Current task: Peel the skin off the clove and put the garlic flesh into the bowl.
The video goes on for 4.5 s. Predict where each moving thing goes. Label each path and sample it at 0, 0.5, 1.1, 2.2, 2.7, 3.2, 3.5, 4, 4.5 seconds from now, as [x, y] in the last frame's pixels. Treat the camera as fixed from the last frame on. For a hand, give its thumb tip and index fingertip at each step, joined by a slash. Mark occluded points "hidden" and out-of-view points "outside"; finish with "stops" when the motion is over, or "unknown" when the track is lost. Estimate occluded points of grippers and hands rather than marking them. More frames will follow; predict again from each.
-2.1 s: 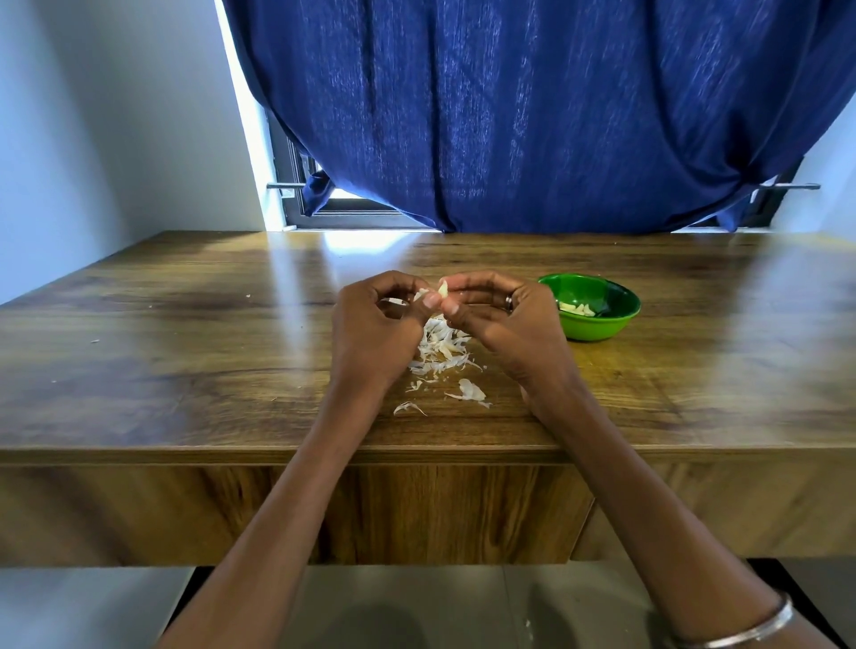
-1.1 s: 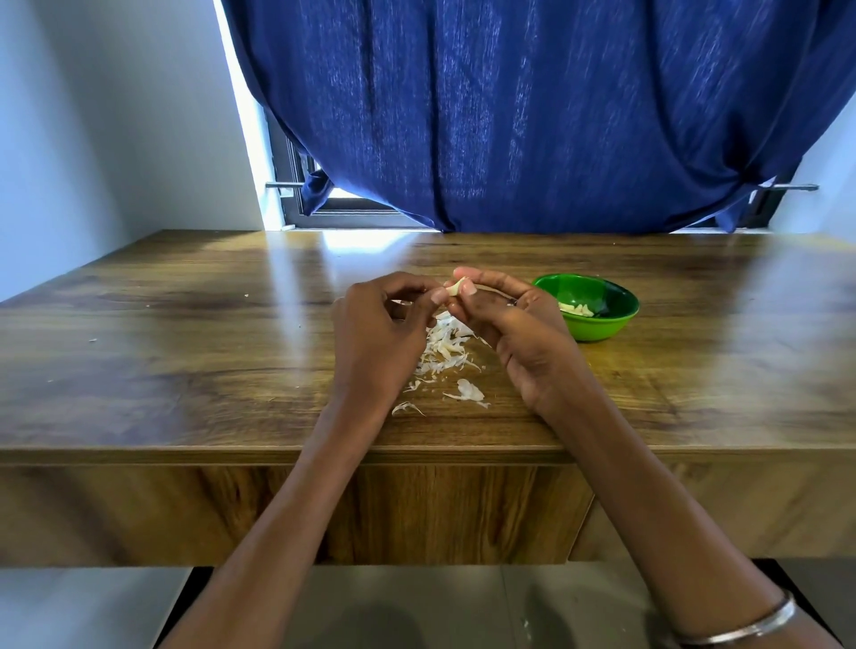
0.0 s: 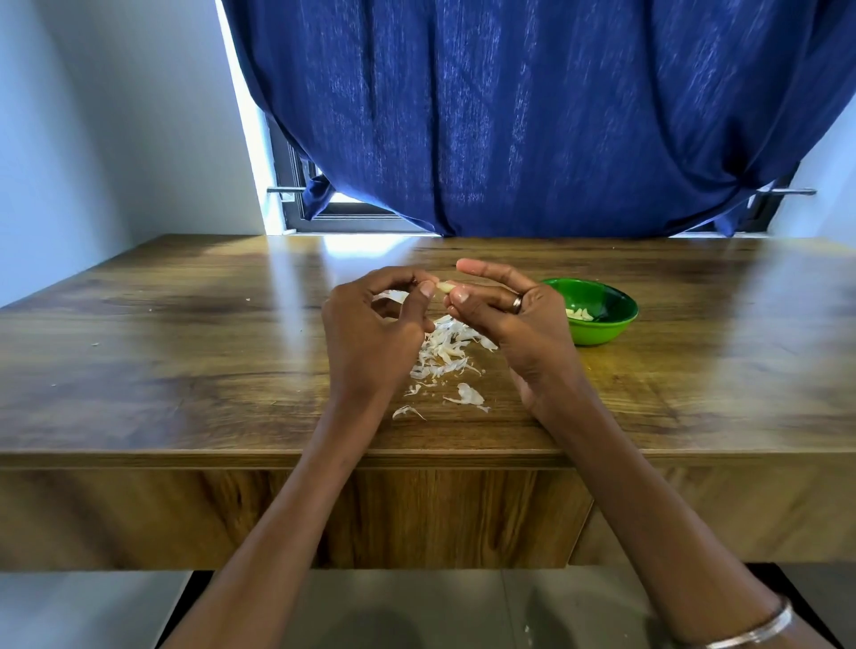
slender garlic clove: [445, 286] [444, 287] [436, 303] [504, 274] [585, 300] hidden hidden hidden hidden
left hand: [424, 283]/[429, 278] [425, 279]/[431, 283] [415, 287]/[413, 268] [387, 338]/[430, 290] [396, 314]/[434, 331] [318, 270]/[346, 268] [327, 317]/[335, 291] [334, 303]/[340, 292] [388, 289]/[403, 264]
right hand: [451, 299]/[461, 265] [451, 297]/[463, 264] [442, 305]/[457, 266] [519, 278]/[518, 260] [586, 286]/[576, 285] [529, 269]/[499, 272] [433, 294]/[415, 293] [400, 310]/[401, 310] [430, 286]/[427, 286]

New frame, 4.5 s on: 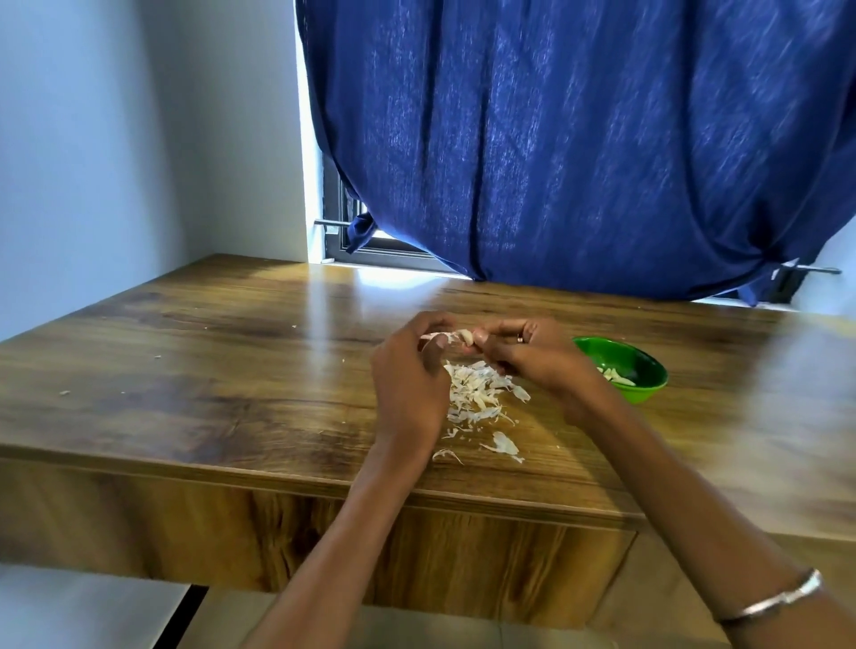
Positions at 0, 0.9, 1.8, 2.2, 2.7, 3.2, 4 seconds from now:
small garlic clove with papery skin: [463, 337] [496, 356] [496, 364] [493, 365] [496, 356] [483, 363] [480, 355]
left hand: [435, 336]/[452, 314] [489, 355]/[484, 338] [507, 372]/[488, 345] [479, 367]/[461, 360] [484, 353]/[476, 336] [464, 368]/[472, 349] [453, 365]/[470, 348]
right hand: [474, 336]/[469, 335] [486, 366]/[485, 349] [493, 367]/[488, 363] [487, 372]/[486, 374] [491, 365]/[492, 356] [485, 371]/[479, 355] [487, 360]/[487, 346]

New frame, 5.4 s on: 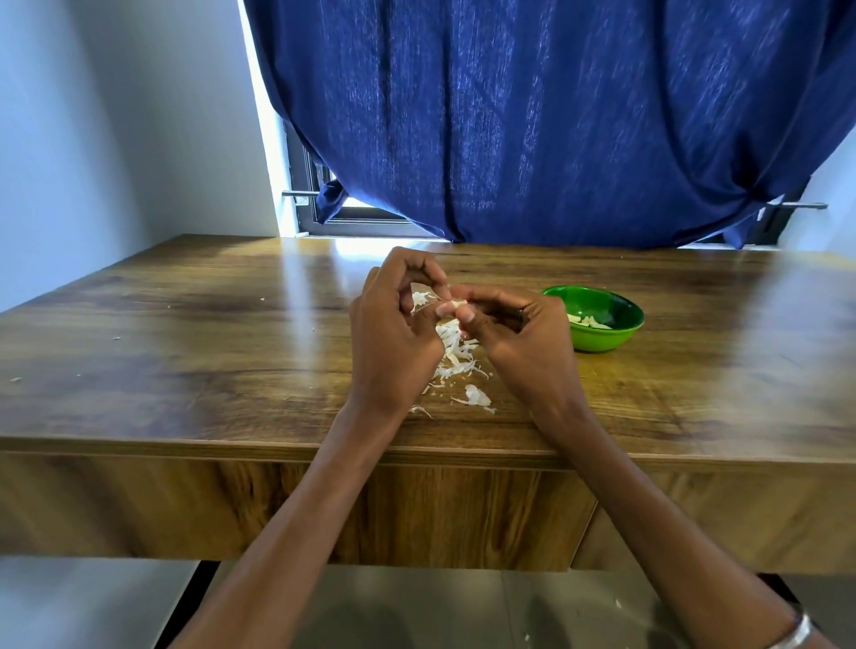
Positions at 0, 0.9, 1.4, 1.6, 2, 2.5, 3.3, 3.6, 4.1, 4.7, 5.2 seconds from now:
small garlic clove with papery skin: [456, 305] [468, 294] [465, 296] [466, 300] [463, 305] [461, 313] [452, 311] [448, 310] [449, 313] [471, 307] [473, 300]
left hand: [455, 303]/[440, 281] [415, 278]/[413, 273] [448, 305]/[423, 277] [411, 304]/[422, 243] [451, 305]/[446, 267] [463, 313]/[442, 287] [426, 322]/[438, 297] [421, 326]/[433, 296] [422, 317]/[443, 294] [438, 322]/[456, 313] [444, 299]/[447, 281]
right hand: [460, 310]/[454, 289] [476, 298]/[471, 293] [471, 302]/[471, 291] [471, 305]/[468, 290] [467, 312]/[463, 296] [460, 317]/[455, 305] [455, 315]/[458, 311] [453, 315]/[458, 310] [455, 314]/[443, 305] [473, 307]/[462, 305] [485, 299]/[475, 291]

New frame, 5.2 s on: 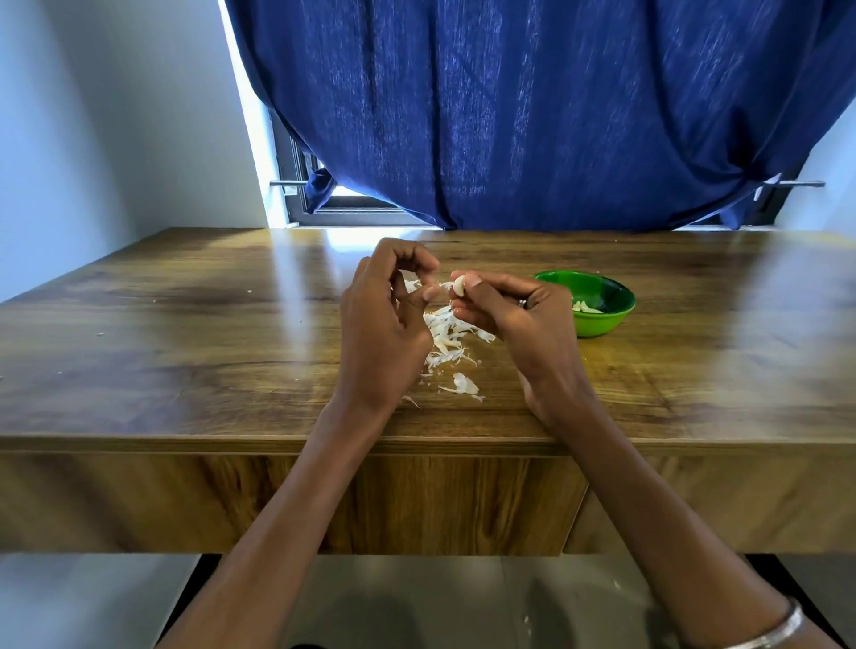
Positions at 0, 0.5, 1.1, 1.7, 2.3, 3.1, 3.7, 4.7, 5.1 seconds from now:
small garlic clove with papery skin: [459, 286] [468, 277] [458, 286] [466, 283] [479, 275] [469, 286] [460, 292] [454, 299] [450, 303]
left hand: [429, 287]/[431, 268] [412, 296]/[437, 269] [451, 287]/[433, 257] [457, 300]/[426, 277] [403, 300]/[430, 284] [420, 278]/[434, 274] [453, 298]/[442, 258] [460, 304]/[431, 262] [455, 310]/[422, 275]
right hand: [471, 285]/[461, 278] [479, 276]/[472, 264] [466, 287]/[460, 274] [478, 280]/[470, 271] [485, 272]/[476, 263] [475, 291]/[462, 278] [466, 298]/[460, 285] [453, 312]/[453, 290] [449, 314]/[449, 297]

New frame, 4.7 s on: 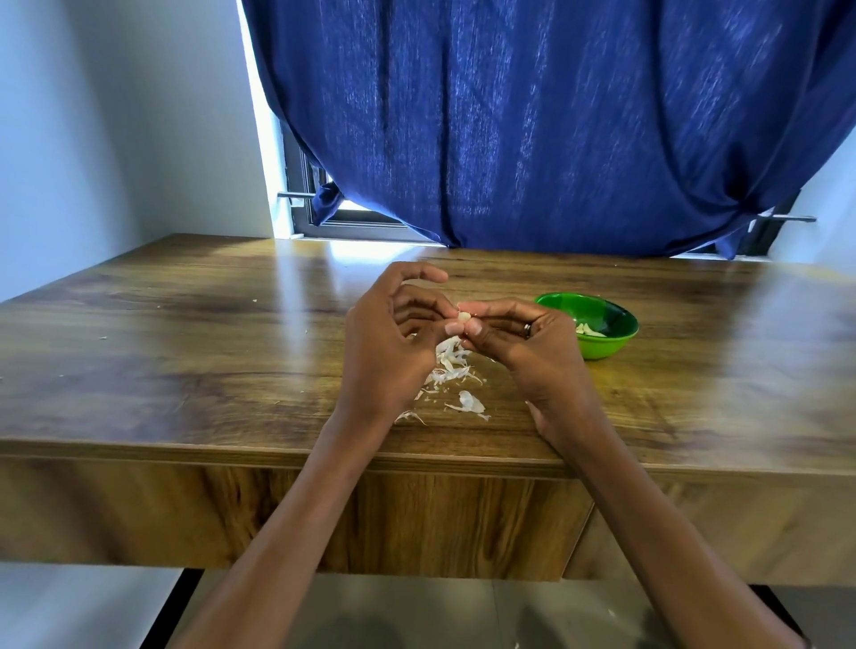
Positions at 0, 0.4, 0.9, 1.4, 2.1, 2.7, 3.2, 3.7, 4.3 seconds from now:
left hand: [469, 322]/[442, 279] [464, 328]/[433, 292] [451, 316]/[440, 279] [463, 311]/[429, 272] [462, 315]/[433, 272] [462, 314]/[430, 270] [466, 323]/[438, 277] [458, 316]/[429, 285] [442, 306]/[426, 271]

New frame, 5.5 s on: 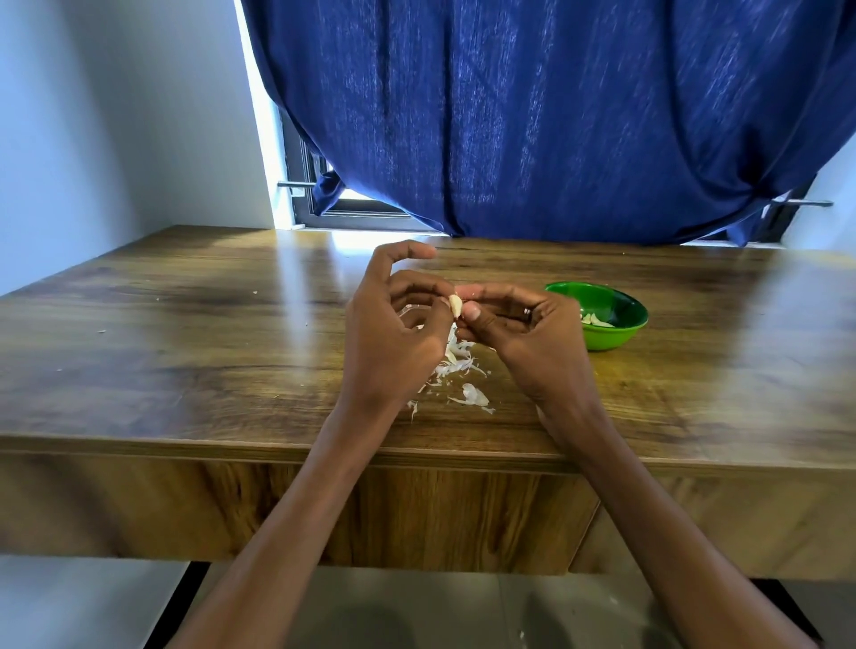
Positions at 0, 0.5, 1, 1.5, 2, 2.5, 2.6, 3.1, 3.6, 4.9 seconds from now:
small garlic clove with papery skin: [455, 306] [468, 294] [468, 301] [465, 307] stops
left hand: [443, 300]/[434, 255] [467, 297]/[447, 256] [467, 306]/[455, 264] [458, 306]/[443, 277] [443, 308]/[440, 277] [452, 306]/[458, 268] [451, 304]/[451, 271] [423, 312]/[443, 279] [449, 310]/[456, 252] [445, 307]/[450, 268]
right hand: [465, 313]/[461, 292] [478, 293]/[468, 282] [471, 309]/[469, 302] [467, 311]/[466, 302] [464, 310]/[465, 305] [466, 308]/[472, 273] [464, 308]/[470, 268] [461, 309]/[471, 264] [462, 308]/[485, 248] [458, 314]/[492, 249]

